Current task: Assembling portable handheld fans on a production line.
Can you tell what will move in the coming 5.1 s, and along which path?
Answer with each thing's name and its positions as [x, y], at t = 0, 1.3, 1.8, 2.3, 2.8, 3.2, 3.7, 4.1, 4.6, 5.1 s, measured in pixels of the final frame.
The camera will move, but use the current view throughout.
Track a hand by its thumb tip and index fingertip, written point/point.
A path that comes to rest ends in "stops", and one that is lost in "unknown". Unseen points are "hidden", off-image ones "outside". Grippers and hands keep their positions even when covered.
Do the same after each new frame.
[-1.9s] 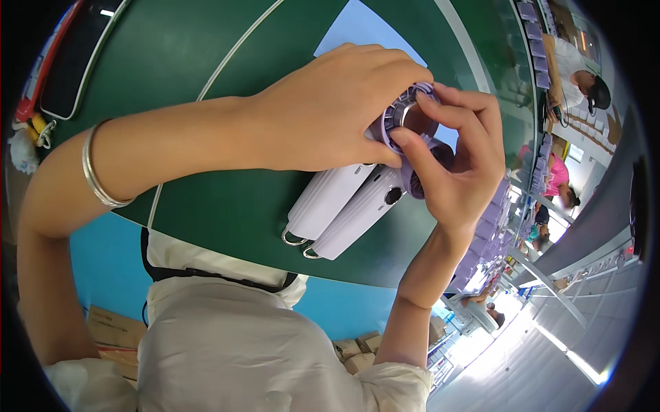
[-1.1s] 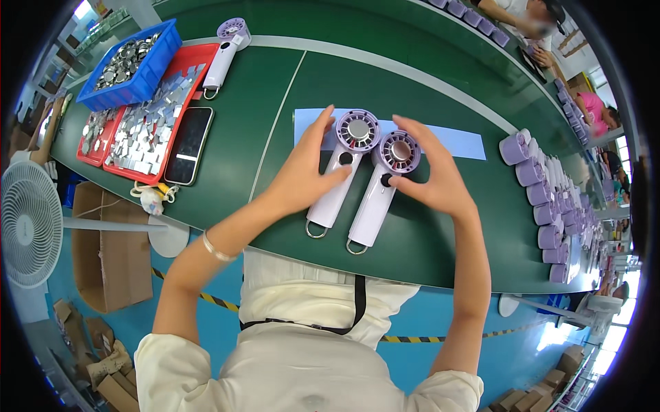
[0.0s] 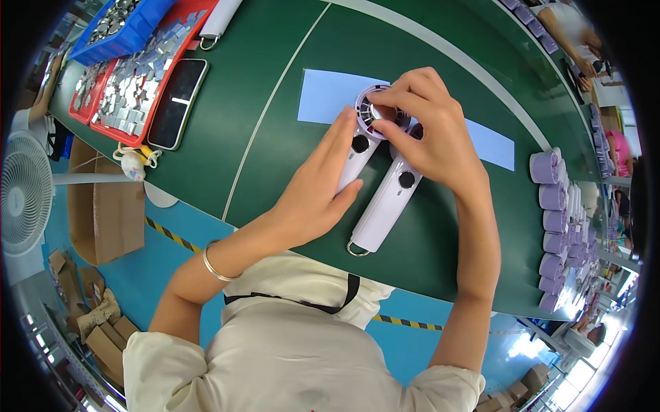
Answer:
purple and white handheld fan: [356, 152] [349, 141] [343, 149] outside outside outside stops
purple and white handheld fan: [399, 187] [399, 187] [393, 182] outside outside outside outside stops
purple and white fan with open head: [555, 195] [555, 195] [555, 195] [555, 195] [555, 195] [555, 195] [559, 198] [533, 186] [520, 189] [428, 195]
purple and white fan with open head: [547, 167] [547, 167] [547, 167] [547, 167] [547, 167] [547, 167] [538, 163] [521, 170] [506, 199] [441, 233]
round shiny metal cap: [383, 109] [378, 110] [382, 118] outside outside outside outside outside outside hidden
long sheet of blue pads: [407, 111] [407, 111] [407, 111] [407, 124] [388, 135] [378, 125] [383, 103] stops
left hand: [356, 181]/[351, 110] [370, 203]/[357, 137] [365, 213]/[361, 171] outside outside outside [372, 208]/[400, 172] [374, 194]/[401, 163] [383, 169]/[403, 138] [397, 141]/[418, 129]
right hand: [382, 122]/[378, 104] [382, 126]/[379, 103] [471, 86]/[473, 77] [438, 99]/[449, 101] [422, 114]/[425, 111] [415, 105]/[418, 103] [548, 141]/[555, 155] [524, 154]/[543, 165] [498, 198]/[523, 178] [437, 236]/[408, 188]

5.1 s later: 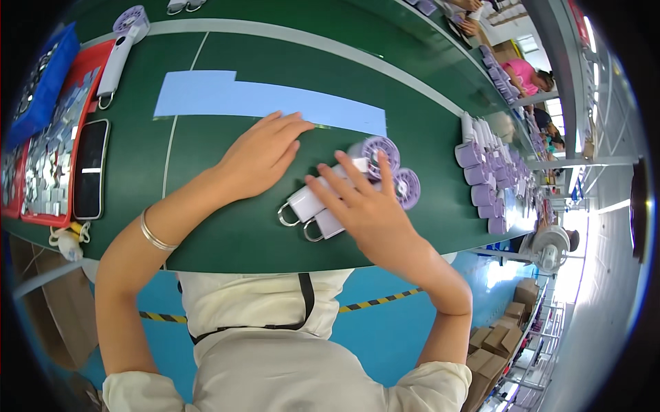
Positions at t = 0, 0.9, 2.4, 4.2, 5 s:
purple and white fan with open head: [338, 180] [273, 183] [275, 175] stops
purple and white fan with open head: [363, 208] [309, 183] [320, 187] stops
left hand: [293, 142]/[309, 125] [305, 126]/[302, 110] [62, 95]/[60, 83] unknown
right hand: [360, 212]/[317, 180] [329, 168]/[341, 117] [353, 150]/[364, 136] [345, 153]/[353, 133] [364, 97]/[376, 43]

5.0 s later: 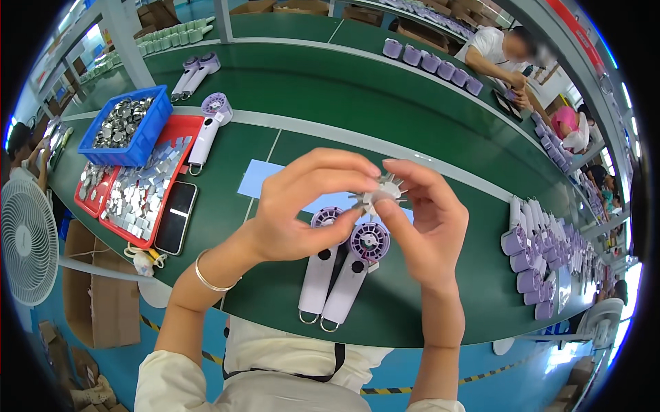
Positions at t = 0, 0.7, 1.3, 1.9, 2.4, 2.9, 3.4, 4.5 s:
finned silver heat sink: [386, 192] [381, 187] [379, 241] [376, 244] [380, 243] [365, 236] stops
finned silver heat sink: [371, 198] [364, 183] [355, 301] [357, 303] [357, 303] [335, 255] [330, 244] [327, 224]
left hand: [352, 214]/[370, 181] [359, 200]/[358, 180] [351, 308]/[355, 299] [350, 312]/[352, 304] [349, 312]/[351, 304] [346, 279]/[356, 247] [338, 263]/[347, 223] [340, 251]/[343, 203]
right hand: [375, 208]/[383, 165] [379, 196]/[387, 177] [382, 240]/[379, 224] [375, 242]/[377, 232] [384, 241]/[386, 229] [364, 263]/[360, 237] [356, 251]/[355, 214] [350, 221]/[345, 208]

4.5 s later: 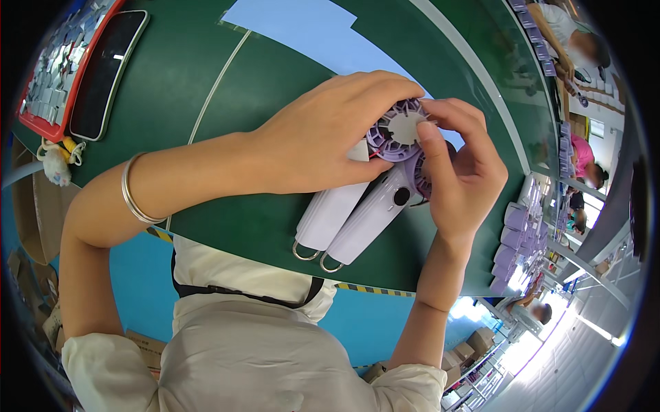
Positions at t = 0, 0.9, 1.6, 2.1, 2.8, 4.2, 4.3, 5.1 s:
purple and white fan with open head: [356, 175] [352, 177] [341, 182] [327, 160] [311, 168] [345, 180] stops
purple and white fan with open head: [388, 206] [388, 206] [388, 206] [375, 186] [362, 197] [393, 202] stops
finned silver heat sink: [405, 128] [394, 125] [389, 125] stops
left hand: [375, 157]/[416, 93] [375, 156]/[420, 82] [361, 205]/[416, 217] [328, 266]/[364, 236] [338, 267]/[365, 239] [355, 250]/[374, 236] stops
right hand: [417, 127]/[421, 106] [392, 135]/[403, 114] [463, 118]/[474, 101] [467, 136]/[475, 124] [473, 160]/[477, 159] [425, 171]/[441, 158] [423, 170]/[439, 158] [430, 164]/[449, 151]

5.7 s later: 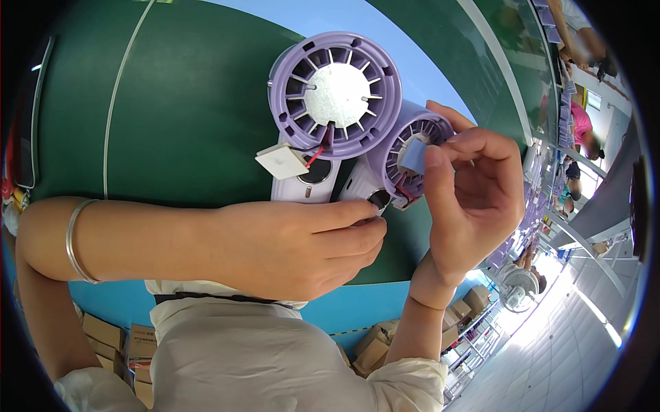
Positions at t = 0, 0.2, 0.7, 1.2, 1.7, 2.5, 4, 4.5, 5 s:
purple and white fan with open head: [311, 174] [312, 173] [311, 170] [313, 169] [313, 170] [312, 170] [289, 180] [299, 180] [318, 176]
purple and white fan with open head: [377, 196] [377, 196] [375, 194] [377, 192] [377, 193] [376, 194] [355, 201] [361, 201] [371, 198]
small blue square pad: [415, 157] [414, 156] [436, 158] [409, 157] [415, 156] [418, 153] [408, 167] stops
small blue square pad: hidden hidden hidden hidden hidden hidden hidden [425, 45] [476, 52]
long sheet of blue pads: [356, 21] [356, 21] [356, 21] [356, 21] [356, 21] [356, 21] [403, 80] [404, 75] [404, 66]
right hand: [425, 148]/[453, 136] [424, 153]/[450, 138] [431, 155]/[464, 143] [410, 156]/[441, 140] [419, 154]/[452, 138] [410, 147]/[453, 130] [400, 62]/[426, 38] [421, 46]/[425, 43] [478, 68]/[484, 64]

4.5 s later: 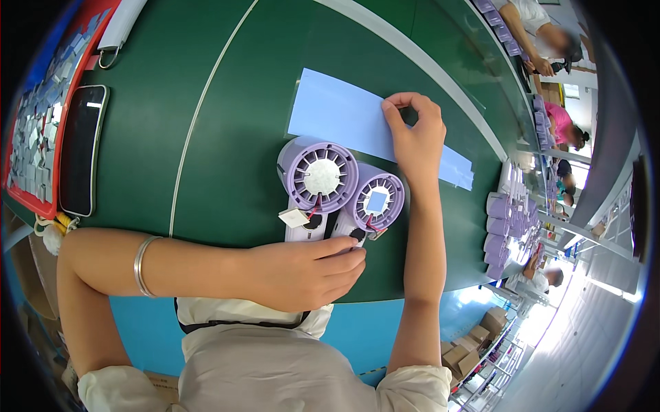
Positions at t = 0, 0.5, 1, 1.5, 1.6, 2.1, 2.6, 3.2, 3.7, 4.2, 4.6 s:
purple and white fan with open head: [309, 221] [321, 217] [318, 219] [319, 226] [318, 226] [318, 226] [318, 227] [316, 224] [308, 215] [309, 237] [309, 237]
small blue square pad: [390, 107] [416, 114] [312, 191] [315, 182] [316, 182] [318, 179] [316, 180] [325, 177] stops
left hand: [327, 286]/[351, 266] [334, 282]/[353, 264] [333, 286]/[344, 268] [334, 288]/[343, 270] [335, 288]/[345, 269] [334, 287]/[346, 268] [333, 289]/[346, 269] [328, 286]/[344, 267] [325, 286]/[351, 272] [319, 283]/[337, 269] [43, 143]/[40, 115]
right hand: [388, 107]/[391, 104] [424, 121]/[428, 116] [335, 196]/[346, 174] [339, 185]/[354, 160] [339, 184]/[354, 159] [344, 179]/[359, 156] [340, 184]/[356, 159] [355, 165]/[367, 134] [360, 221]/[371, 146] [416, 190]/[429, 146] [422, 172]/[433, 149]

